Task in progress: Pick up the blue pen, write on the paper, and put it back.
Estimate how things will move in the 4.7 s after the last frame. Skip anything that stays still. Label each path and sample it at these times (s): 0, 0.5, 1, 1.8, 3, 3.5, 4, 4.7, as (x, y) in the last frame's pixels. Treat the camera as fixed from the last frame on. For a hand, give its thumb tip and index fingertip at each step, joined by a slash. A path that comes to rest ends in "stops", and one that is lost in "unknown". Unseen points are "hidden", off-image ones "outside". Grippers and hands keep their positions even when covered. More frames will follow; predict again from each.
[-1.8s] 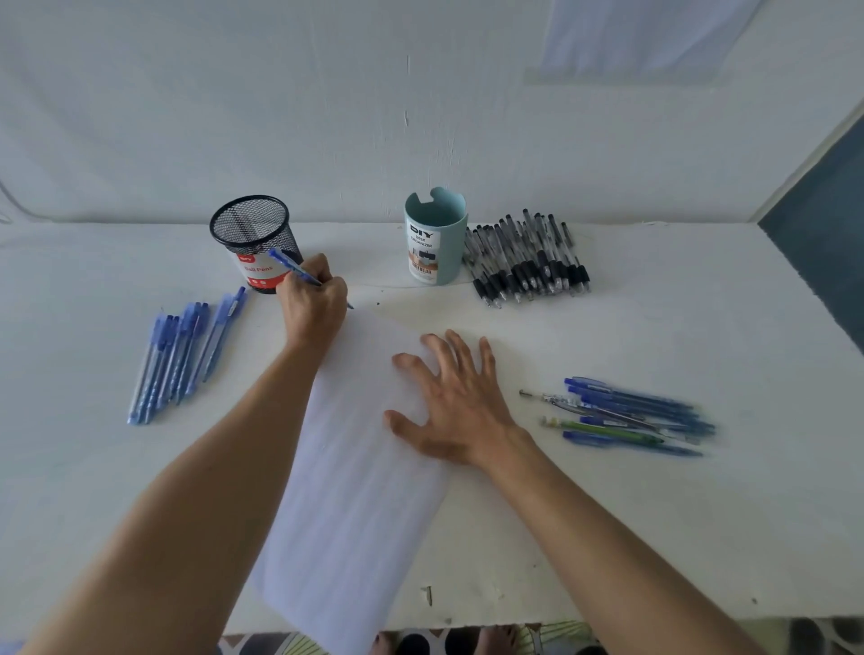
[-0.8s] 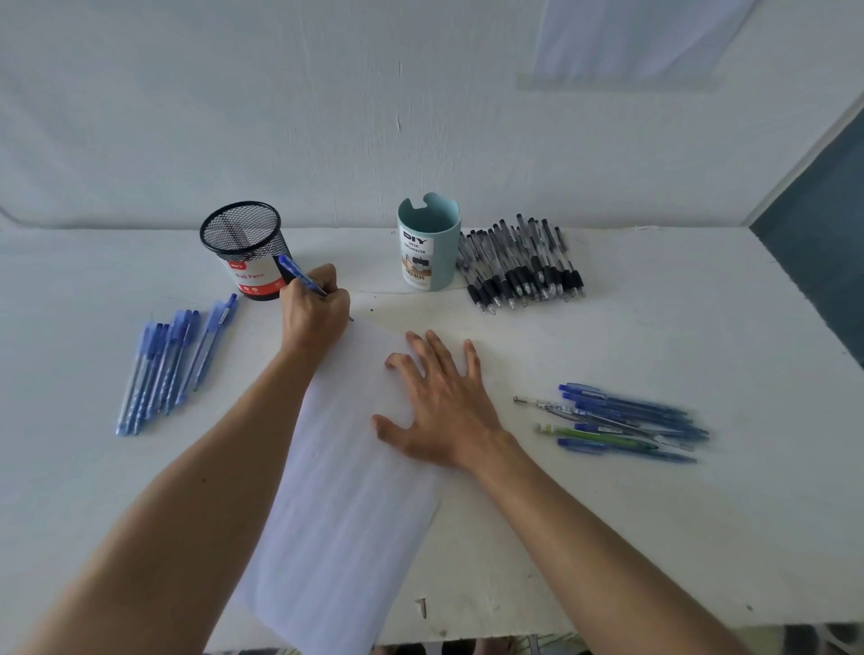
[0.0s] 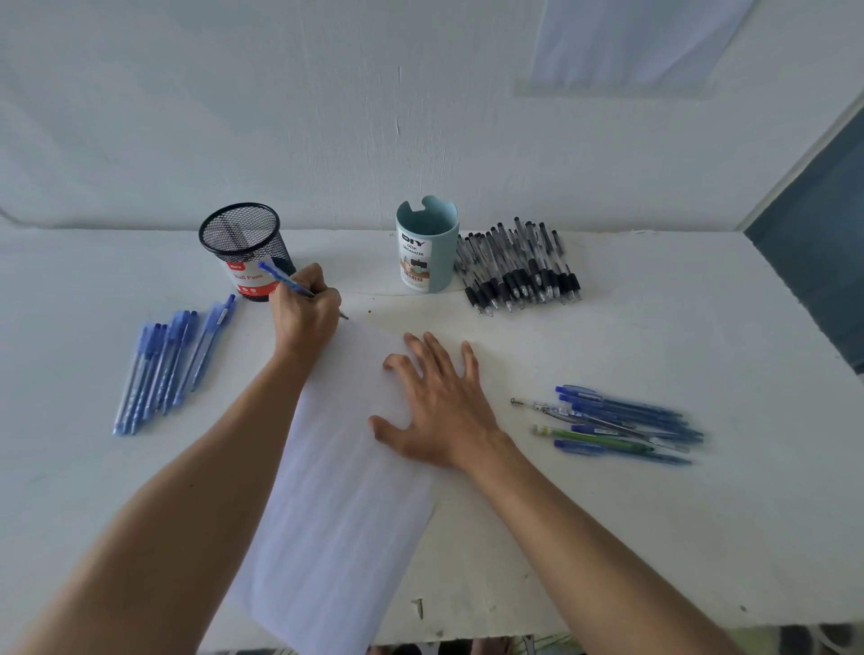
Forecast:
blue ballpoint pen: (300, 289) (310, 296) (264, 339) (205, 357) stops
blue ballpoint pen: (621, 400) (621, 400) (621, 400) (621, 400) (593, 380) (452, 395) (387, 408) (306, 304)
left hand: (324, 306)/(314, 305) (324, 273)/(313, 276) (269, 332)/(272, 337) (285, 356)/(287, 341) (385, 388)/(376, 350) (367, 376)/(372, 350) (415, 409)/(374, 398) (311, 270)/(305, 327)
right hand: (374, 415)/(390, 363) (374, 415)/(390, 361) (376, 415)/(388, 363) (384, 413)/(390, 359) (584, 387)/(554, 369) (436, 362)/(427, 348) (449, 388)/(425, 363) (384, 434)/(400, 375)

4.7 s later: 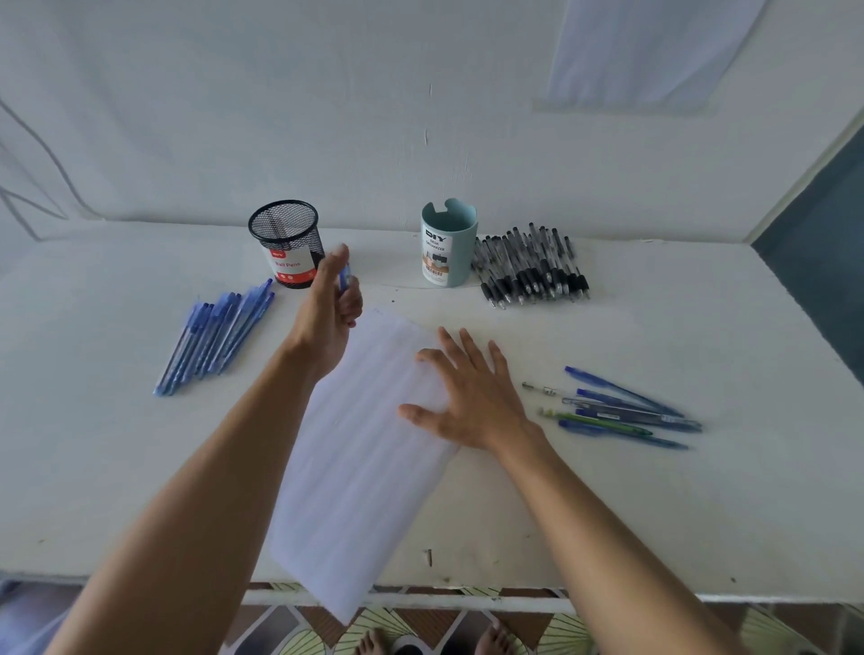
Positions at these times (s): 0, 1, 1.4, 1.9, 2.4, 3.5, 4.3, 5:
blue ballpoint pen: (343, 281) (324, 277) (331, 279) (333, 276) (338, 276) (303, 311) (257, 332) (257, 332)
white sheet of paper: (362, 452) (353, 458) (353, 458) (353, 458) (353, 458) (353, 458) (343, 481) (356, 477)
left hand: (348, 252)/(341, 301) (342, 303)/(331, 301) (342, 305)/(331, 299) (345, 306)/(337, 299) (352, 306)/(344, 301) (299, 303)/(301, 313) (340, 337)/(342, 316) (398, 357)/(391, 331)
right hand: (403, 405)/(419, 356) (394, 403)/(404, 345) (394, 401)/(404, 344) (395, 400)/(405, 344) (395, 399)/(405, 344) (398, 400)/(403, 345) (381, 415)/(386, 361) (577, 367)/(569, 360)

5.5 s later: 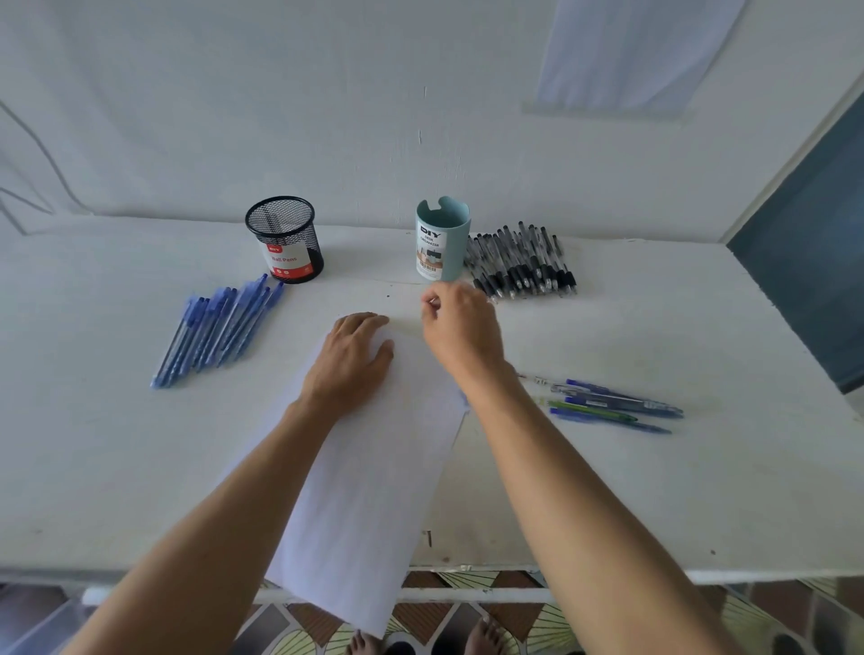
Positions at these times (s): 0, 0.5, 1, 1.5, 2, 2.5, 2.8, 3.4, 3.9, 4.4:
blue ballpoint pen: (451, 354) (399, 368) (396, 387) (391, 304) (312, 281) (300, 288) (295, 280) (291, 298) (296, 300) (302, 300)
left hand: (384, 342)/(383, 322) (413, 377)/(384, 371) (409, 369)/(382, 368) (383, 296)/(396, 308) (315, 254)/(305, 307) (290, 249)/(327, 289) (301, 259)/(331, 284) (308, 320)/(299, 319) (310, 325)/(300, 320) (315, 324)/(305, 320)
right hand: (432, 301)/(425, 298) (440, 342)/(428, 337) (436, 368)/(446, 329) (439, 367)/(445, 329) (438, 368)/(445, 329) (437, 367)/(445, 327) (427, 373)/(435, 329) stops

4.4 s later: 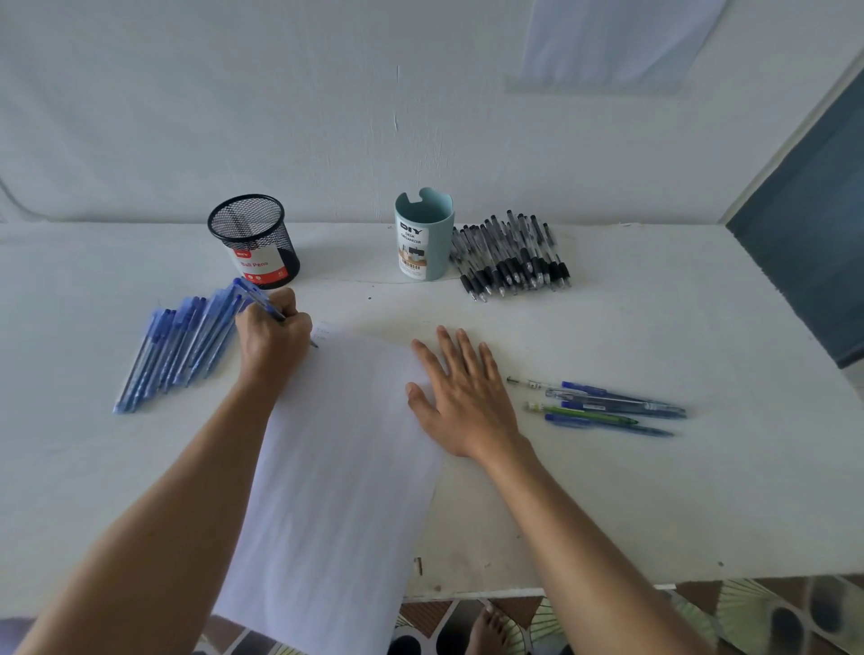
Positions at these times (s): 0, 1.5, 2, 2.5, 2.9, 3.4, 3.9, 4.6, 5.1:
blue ballpoint pen: (273, 311) (238, 329) (232, 338) (232, 338) (232, 338) (232, 338) (232, 338) (232, 338) hidden
white pen: (560, 390) (560, 390) (560, 390) (560, 390) (561, 396) (430, 379) (406, 400) (317, 303) (259, 318)
white sheet of paper: (335, 483) (335, 483) (335, 483) (335, 483) (335, 483) (335, 483) (335, 483) (339, 469) (341, 452)
left hand: (292, 334)/(280, 331) (233, 333)/(230, 321) (364, 370)/(358, 345) (385, 385)/(381, 353) (388, 385)/(382, 354) (363, 377)/(374, 354) (410, 403)/(375, 399) (315, 313)/(325, 327) (292, 320)/(294, 321)
right hand: (412, 384)/(418, 335) (414, 381)/(420, 335) (411, 382)/(419, 336) (534, 359)/(522, 348) (523, 375)/(521, 373) (419, 340)/(431, 323) (451, 355)/(434, 352) (429, 379)/(432, 347) (422, 384)/(436, 335)

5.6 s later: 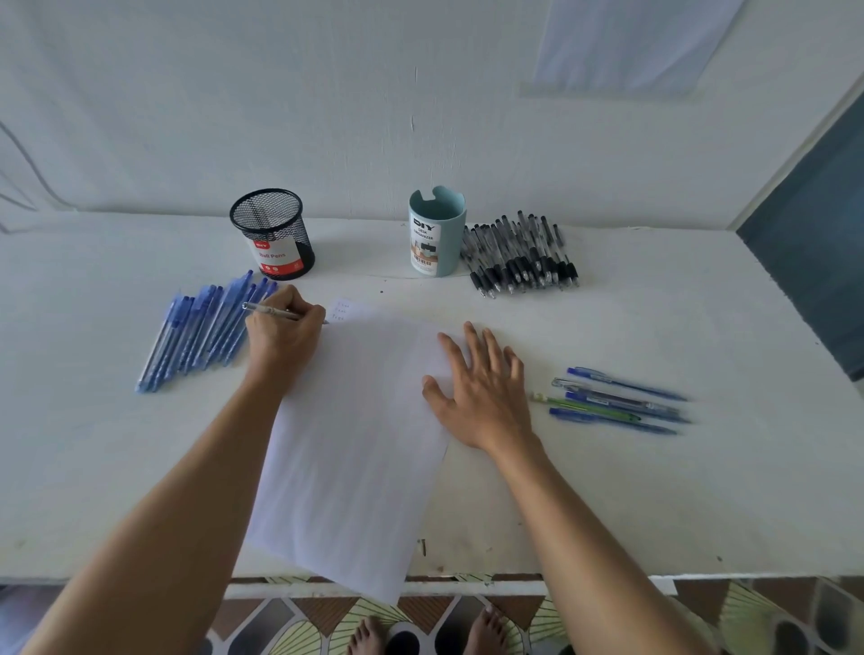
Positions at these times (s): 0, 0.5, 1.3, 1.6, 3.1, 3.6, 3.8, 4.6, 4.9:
white pen: (283, 312) (291, 316) (288, 313) (311, 318) hidden outside hidden hidden hidden
white sheet of paper: (350, 438) (350, 438) (350, 438) (350, 426) hidden hidden hidden hidden (351, 414)
left hand: (312, 315)/(308, 323) (319, 320)/(316, 328) (316, 317)/(314, 318) (327, 317)/(338, 310) outside outside outside outside outside
right hand: (429, 374)/(446, 327) (429, 375)/(446, 328) (396, 391)/(411, 350) (399, 372)/(404, 336) outside outside outside outside outside

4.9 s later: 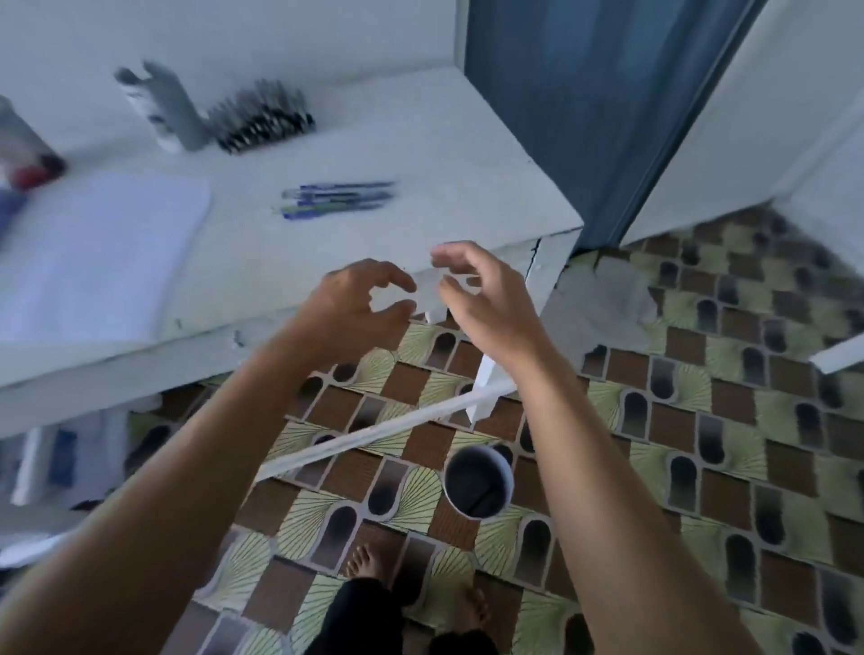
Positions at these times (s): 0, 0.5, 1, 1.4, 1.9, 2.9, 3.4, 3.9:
blue ballpoint pen: (344, 185) (344, 185) (344, 185) (344, 185) (337, 181) (167, 251) (167, 251) (98, 196)
left hand: (406, 304)/(411, 288) (122, 275)/(138, 261) (110, 235)/(104, 207) (109, 234)/(108, 210) (113, 235)/(109, 211) (116, 239)/(111, 222) (114, 216)/(115, 230) (83, 198)/(88, 202)
right hand: (438, 281)/(427, 255) (167, 257)/(150, 235) (136, 238)/(157, 213) (194, 192)/(199, 188) (305, 189)/(293, 189) (158, 195)/(166, 198) (180, 209)/(183, 185) (177, 214)/(184, 195)

